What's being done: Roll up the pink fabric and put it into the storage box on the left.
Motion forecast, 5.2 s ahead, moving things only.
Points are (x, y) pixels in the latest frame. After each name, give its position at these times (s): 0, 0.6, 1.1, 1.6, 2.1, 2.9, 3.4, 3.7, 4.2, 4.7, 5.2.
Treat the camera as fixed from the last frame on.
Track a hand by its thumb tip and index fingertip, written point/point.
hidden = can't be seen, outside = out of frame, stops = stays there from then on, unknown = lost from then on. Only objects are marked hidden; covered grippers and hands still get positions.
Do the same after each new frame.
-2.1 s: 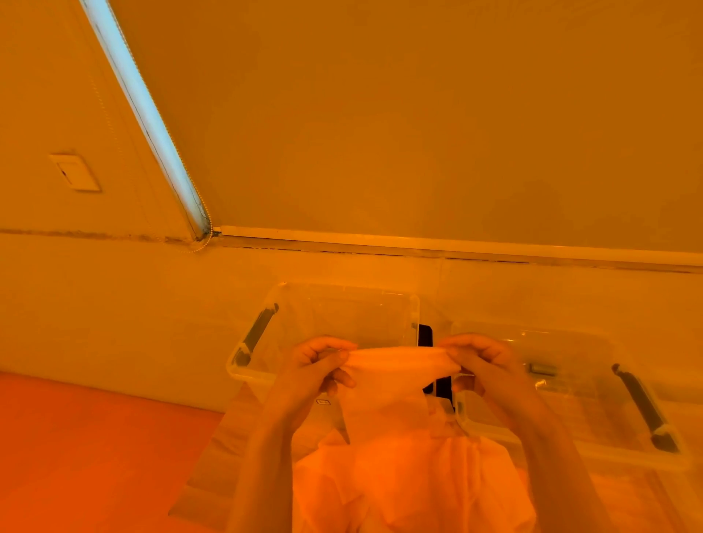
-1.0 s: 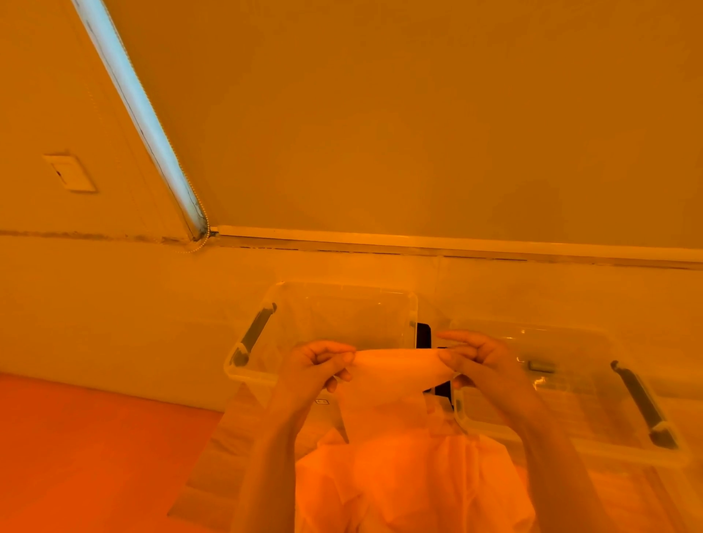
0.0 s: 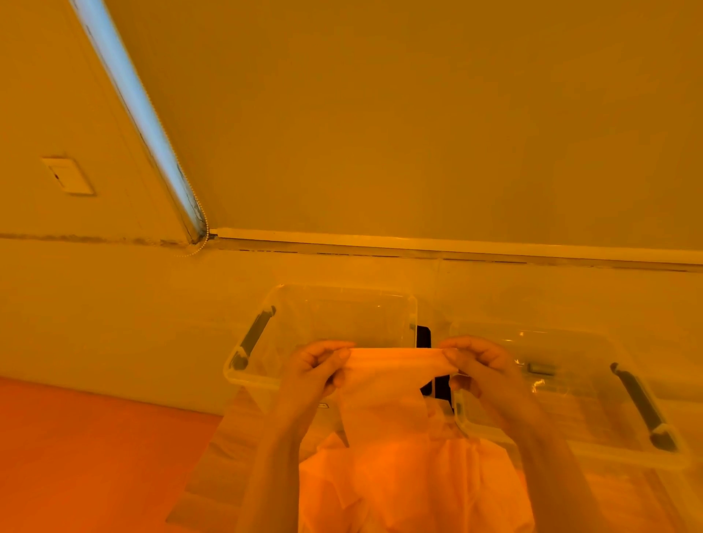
pink fabric strip: (389, 413) (388, 416) (388, 411) (386, 410) (386, 411) (390, 416) (393, 421) (395, 424) (411, 420) (461, 441) (537, 443)
left hand: (345, 351)/(352, 347) (348, 359)/(350, 348) (340, 349)/(349, 343) (346, 349)/(347, 330) (342, 348)/(351, 342) (349, 349)/(354, 348) (357, 355)/(361, 343) (358, 359)/(361, 359) (373, 348)/(382, 345) (433, 349)/(441, 349) (488, 352)/(499, 341)
right hand: (447, 351)/(438, 348) (439, 357)/(432, 347) (441, 350)/(433, 346) (440, 348)/(433, 340) (443, 349)/(435, 345) (445, 352)/(439, 351) (449, 361)/(445, 354) (452, 364)/(447, 363) (470, 358)/(463, 354) (549, 377)/(550, 373) (624, 371)/(620, 360)

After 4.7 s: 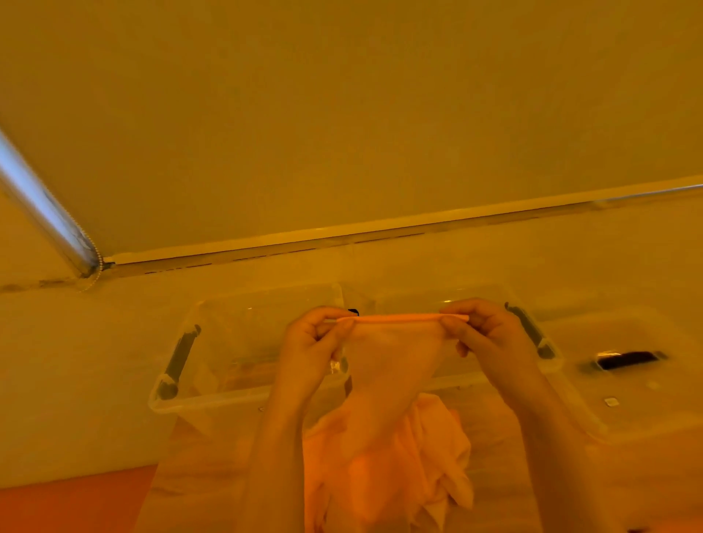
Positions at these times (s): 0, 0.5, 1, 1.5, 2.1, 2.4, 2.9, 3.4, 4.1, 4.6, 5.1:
pink fabric strip: (384, 390) (441, 372) (488, 381) (513, 376) (508, 374) (504, 373) (496, 379) (495, 381) (482, 380) stops
left hand: (349, 319)/(355, 316) (393, 310)/(400, 298) (441, 314)/(450, 312) (453, 316)/(465, 307) (457, 312)/(462, 311) (448, 317)/(459, 307) (445, 326)/(453, 316) (437, 329)/(448, 317) (430, 325)/(438, 323) (436, 327)/(437, 313) (434, 329)/(441, 321)
right hand: (443, 317)/(442, 313) (493, 298)/(486, 289) (530, 308)/(533, 301) (545, 301)/(549, 289) (542, 304)/(546, 301) (546, 305)/(532, 293) (525, 309)/(523, 294) (521, 310)/(515, 303) (510, 311)/(506, 305) (509, 319)/(501, 301) (514, 312)/(502, 305)

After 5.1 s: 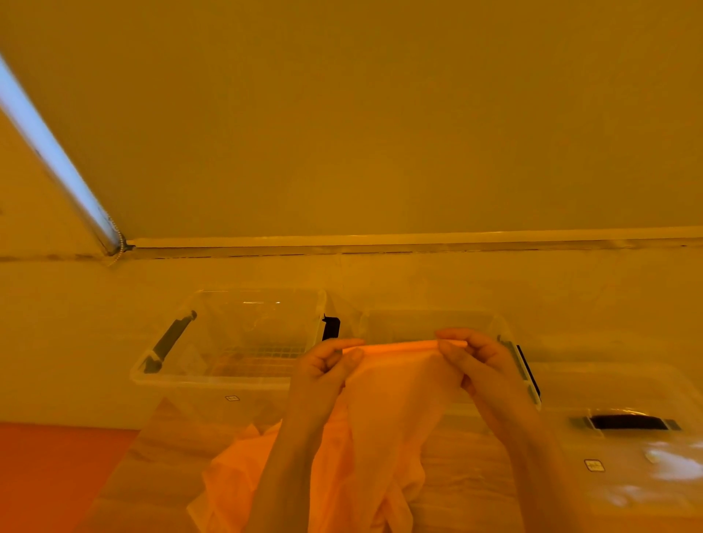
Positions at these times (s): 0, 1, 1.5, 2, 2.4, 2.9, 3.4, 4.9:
pink fabric strip: (390, 412) (382, 415) (381, 412) (376, 411) (374, 409) (380, 409) stops
left hand: (359, 349)/(365, 342) (350, 354)/(359, 342) (350, 348)/(356, 344) (353, 349)/(353, 332) (347, 347)/(355, 340) (349, 341)/(357, 338) (350, 341)/(359, 348) (348, 348)/(349, 340)
right hand: (442, 345)/(434, 336) (431, 344)/(424, 342) (432, 351)/(425, 343) (427, 351)/(426, 334) (429, 346)/(423, 339) (426, 350)/(423, 333) (425, 346)/(424, 349) (425, 355)/(423, 337)

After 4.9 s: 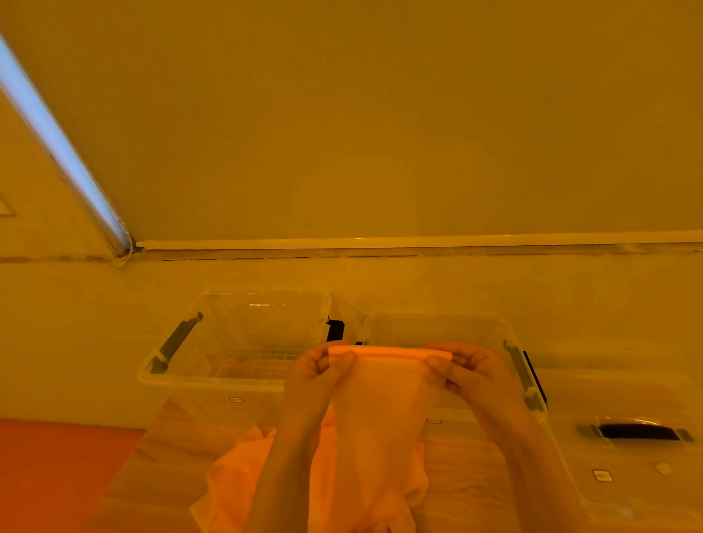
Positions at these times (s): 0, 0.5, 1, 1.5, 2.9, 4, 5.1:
left hand: (350, 351)/(352, 343) (349, 344)/(353, 342) (347, 351)/(354, 344) (351, 350)/(349, 335) (350, 342)/(359, 342) (354, 341)/(357, 337) (356, 337)/(359, 332)
right hand: (428, 359)/(426, 342) (427, 352)/(419, 347) (424, 356)/(420, 353) (422, 353)/(420, 345) (428, 344)/(418, 344) (423, 349)/(419, 343) (430, 345)/(421, 337)

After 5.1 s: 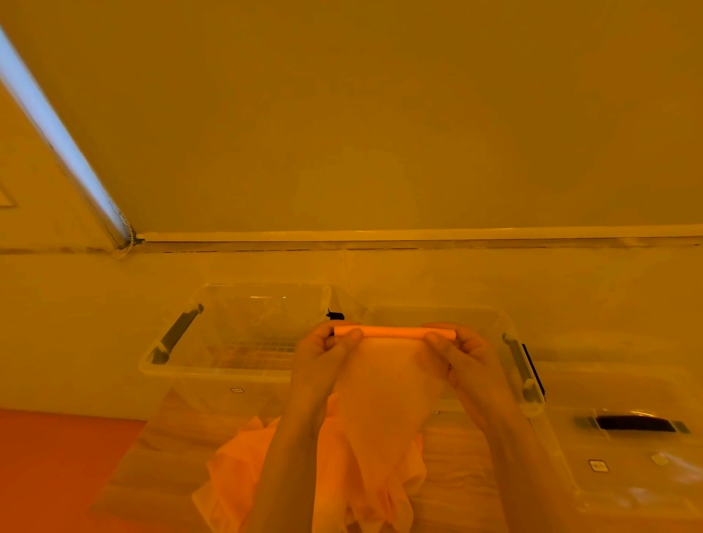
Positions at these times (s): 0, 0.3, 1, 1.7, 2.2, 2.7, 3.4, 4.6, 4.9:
pink fabric strip: (386, 398) (388, 385) (397, 389) (405, 396) (404, 395) (401, 400) (401, 406) (397, 400) (399, 400)
left hand: (356, 328)/(359, 322) (358, 315)/(362, 305) (367, 314)/(366, 309) (373, 324)/(376, 317) (371, 325)/(373, 318) (369, 330)/(372, 322) (365, 335)/(368, 328) (367, 329)/(370, 324) (370, 337)/(367, 323)
right hand: (429, 335)/(420, 328) (431, 321)/(426, 310) (441, 315)/(430, 315) (451, 327)/(444, 320) (443, 325)/(441, 319) (446, 330)/(439, 325) (439, 337)/(433, 332) (431, 339)/(431, 328) (432, 337)/(436, 318)

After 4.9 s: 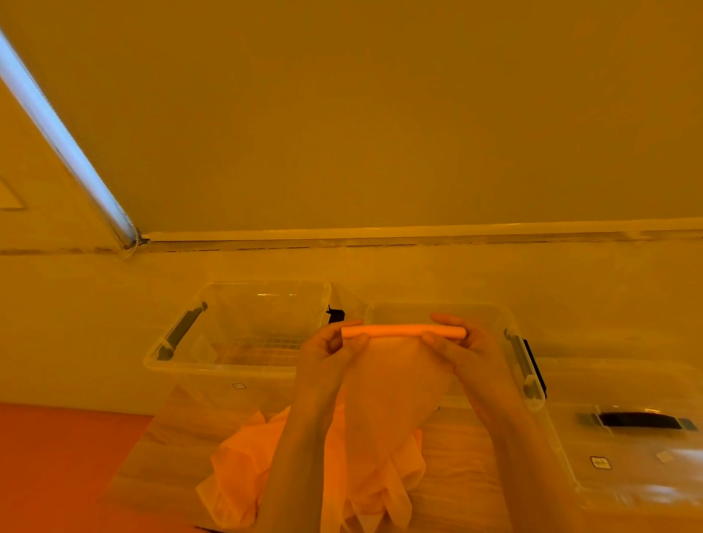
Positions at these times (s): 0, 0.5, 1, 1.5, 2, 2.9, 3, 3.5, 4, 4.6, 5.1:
pink fabric strip: (391, 396) (381, 396) (385, 399) (375, 400) (375, 399) (372, 396) (367, 395) (368, 392) (371, 392) stops
right hand: (425, 333)/(430, 314) (423, 337)/(422, 326) (427, 336)/(423, 328) (427, 337)/(421, 328) (428, 340)/(421, 328) (421, 335)/(421, 320) (423, 335)/(423, 315) (430, 331)/(424, 318) (426, 329)/(428, 305) (433, 329)/(430, 324) (430, 329)/(423, 327)

